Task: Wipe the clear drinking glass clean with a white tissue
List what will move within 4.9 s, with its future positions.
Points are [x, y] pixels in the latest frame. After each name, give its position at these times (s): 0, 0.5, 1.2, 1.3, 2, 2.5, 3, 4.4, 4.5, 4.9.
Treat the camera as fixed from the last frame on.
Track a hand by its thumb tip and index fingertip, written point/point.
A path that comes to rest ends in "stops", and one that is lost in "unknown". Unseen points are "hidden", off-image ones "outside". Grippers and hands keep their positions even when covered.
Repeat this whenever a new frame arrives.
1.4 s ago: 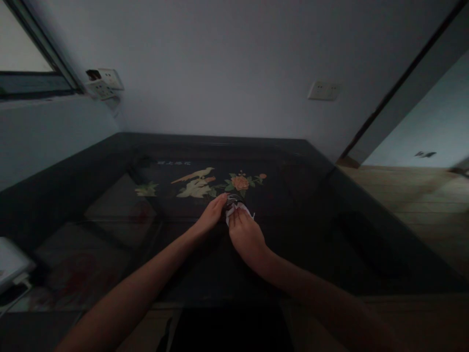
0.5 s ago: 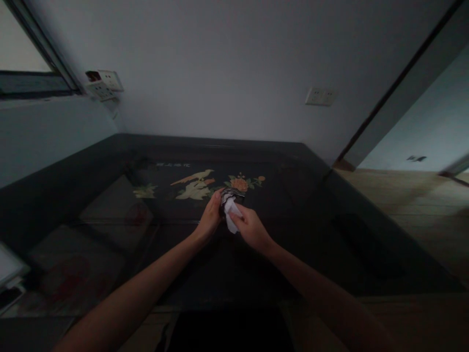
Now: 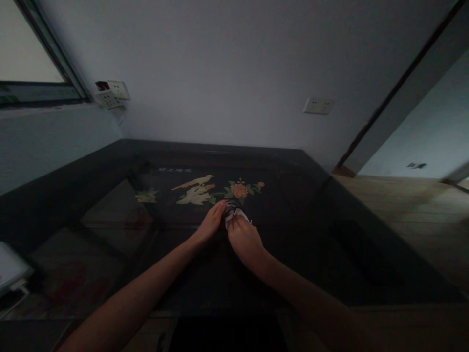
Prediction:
left hand: [227, 201]/[232, 203] [228, 203]/[233, 205] [222, 200]/[229, 198] [221, 200]/[228, 198] [229, 204]/[234, 204] [225, 202]/[232, 200] [223, 201]/[231, 200] [221, 200]/[229, 196] [220, 200]/[227, 193] [226, 202]/[232, 199]
right hand: [233, 229]/[227, 221] [233, 230]/[224, 231] [230, 218]/[226, 217] [230, 222]/[224, 223] [234, 229]/[230, 221] [234, 215]/[227, 211] [234, 225]/[226, 229] [231, 223]/[225, 227] [233, 224]/[223, 227] [233, 226]/[229, 217]

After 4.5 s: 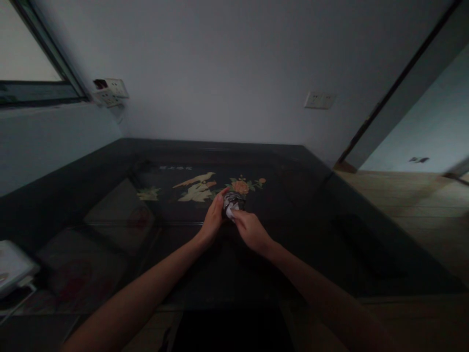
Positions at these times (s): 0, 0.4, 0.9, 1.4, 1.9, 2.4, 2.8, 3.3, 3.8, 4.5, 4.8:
left hand: [222, 196]/[229, 190] [228, 198]/[234, 195] [223, 198]/[232, 194] [223, 197]/[237, 197] [223, 200]/[234, 199] [220, 199]/[232, 200] stops
right hand: [236, 220]/[226, 223] [236, 222]/[231, 213] [235, 220]/[226, 213] [231, 223]/[224, 216] [233, 222]/[230, 209] [230, 226]/[222, 218] [232, 224]/[231, 211] [222, 228]/[221, 215] [230, 218]/[228, 207] [222, 225]/[220, 214] [223, 223]/[225, 207]

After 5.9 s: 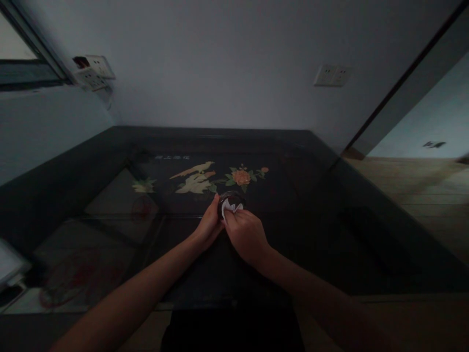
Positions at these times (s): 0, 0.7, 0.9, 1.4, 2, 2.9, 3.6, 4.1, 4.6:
right hand: [226, 220]/[224, 216] [226, 218]/[226, 202] [223, 220]/[223, 206] [221, 220]/[221, 204] [229, 215]/[229, 206] [220, 221]/[220, 203] [224, 220]/[219, 209] [227, 213]/[226, 200] [225, 218]/[225, 218]

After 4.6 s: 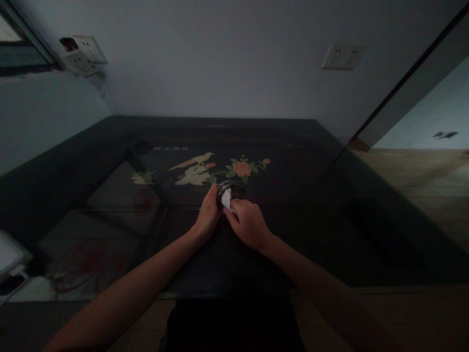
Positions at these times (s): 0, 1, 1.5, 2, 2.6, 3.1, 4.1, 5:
right hand: [225, 210]/[225, 211] [226, 214]/[225, 211] [227, 208]/[225, 194] [226, 215]/[225, 210] [232, 208]/[229, 199] [225, 213]/[218, 200] [229, 208]/[225, 195] [224, 212]/[224, 196]

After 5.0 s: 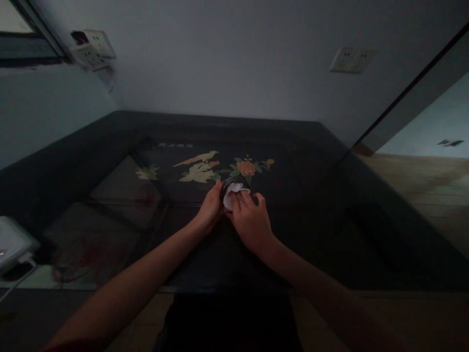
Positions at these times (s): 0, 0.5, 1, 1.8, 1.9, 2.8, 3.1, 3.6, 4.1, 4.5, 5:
clear drinking glass: [234, 192] [234, 191] [235, 191] [236, 191] [237, 191] [224, 185] [225, 180] [224, 179] [231, 185] [239, 186] [247, 189]
white tissue: [233, 193] [232, 194] [235, 196] [237, 191] [237, 192] [254, 181] [257, 179] [249, 190] [253, 200] [258, 196] [258, 196]
right hand: [228, 210]/[229, 194] [229, 210]/[226, 197] [230, 210]/[229, 200] [232, 208]/[232, 193] [232, 207]/[232, 196] [258, 181]/[254, 173] [259, 181]/[258, 171] [251, 193]/[258, 172] [260, 195]/[254, 182] [243, 200]/[250, 170] [238, 208]/[250, 170]

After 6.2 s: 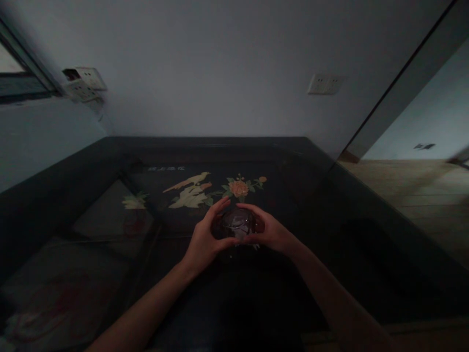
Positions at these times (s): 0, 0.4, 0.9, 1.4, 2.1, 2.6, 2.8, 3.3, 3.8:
clear drinking glass: [237, 224] [243, 215] [248, 211] [253, 206] [254, 211] [246, 217] [248, 212] [244, 215] [239, 221]
white tissue: [243, 232] [243, 232] [246, 232] [237, 213] [229, 222] [218, 213] [220, 211] [225, 218] [227, 215]
left hand: [241, 240]/[227, 199] [228, 218]/[224, 198] [236, 224]/[233, 228] [234, 217]/[228, 204] [228, 216]/[230, 208] [223, 212]/[225, 208] [223, 213]/[226, 209] [235, 237]/[229, 203] [229, 231]/[228, 201]
right hand: [242, 243]/[237, 207] [247, 219]/[244, 202] [254, 204]/[247, 207] [267, 203]/[251, 202] [267, 214]/[255, 196] [255, 223]/[248, 199] [250, 220]/[251, 194] [248, 219]/[246, 203] [241, 228]/[237, 211]

